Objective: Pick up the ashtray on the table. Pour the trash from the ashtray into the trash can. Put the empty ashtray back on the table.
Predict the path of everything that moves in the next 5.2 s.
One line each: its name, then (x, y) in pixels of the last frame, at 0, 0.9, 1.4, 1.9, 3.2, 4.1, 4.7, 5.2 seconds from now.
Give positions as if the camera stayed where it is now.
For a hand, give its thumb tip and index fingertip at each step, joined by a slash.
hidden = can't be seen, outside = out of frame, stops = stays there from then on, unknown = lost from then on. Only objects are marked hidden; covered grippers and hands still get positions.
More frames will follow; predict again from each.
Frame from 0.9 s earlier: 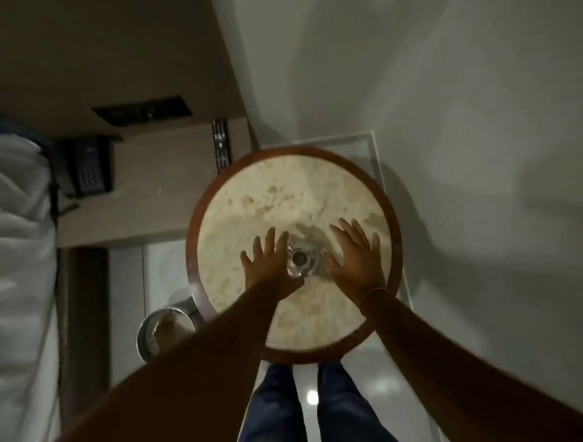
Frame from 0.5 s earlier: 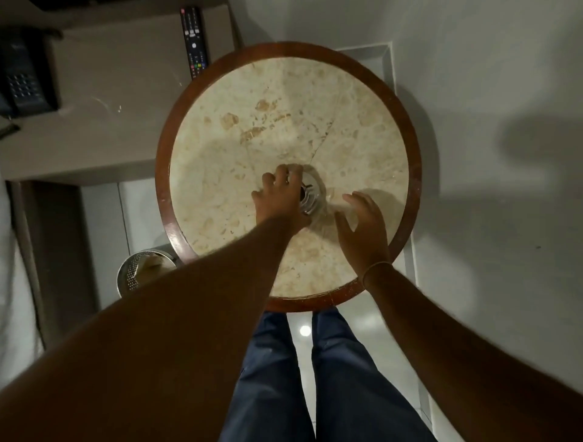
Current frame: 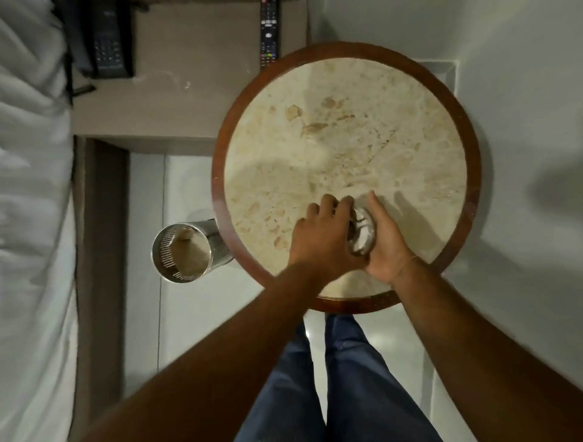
ring-shaped steel ashtray lid: (353, 231) (156, 356) (170, 357) (157, 364) (154, 368) (100, 347) (205, 255) (303, 193)
round steel ashtray bowl: (359, 232) (155, 273) (143, 270) (138, 272) (134, 285) (130, 275) (209, 255) (305, 193)
left hand: (364, 258)/(346, 199) (182, 345)/(135, 344) (190, 347)/(152, 351) (170, 352)/(142, 356) (165, 361)/(138, 361) (122, 339)/(81, 336) (235, 273)/(190, 222) (328, 215)/(297, 162)
right hand: (368, 189)/(329, 205) (146, 251)/(142, 269) (131, 262)/(139, 257) (140, 286)/(135, 261) (136, 294)/(126, 273) (111, 254)/(130, 267) (207, 229)/(201, 245) (348, 198)/(333, 204)

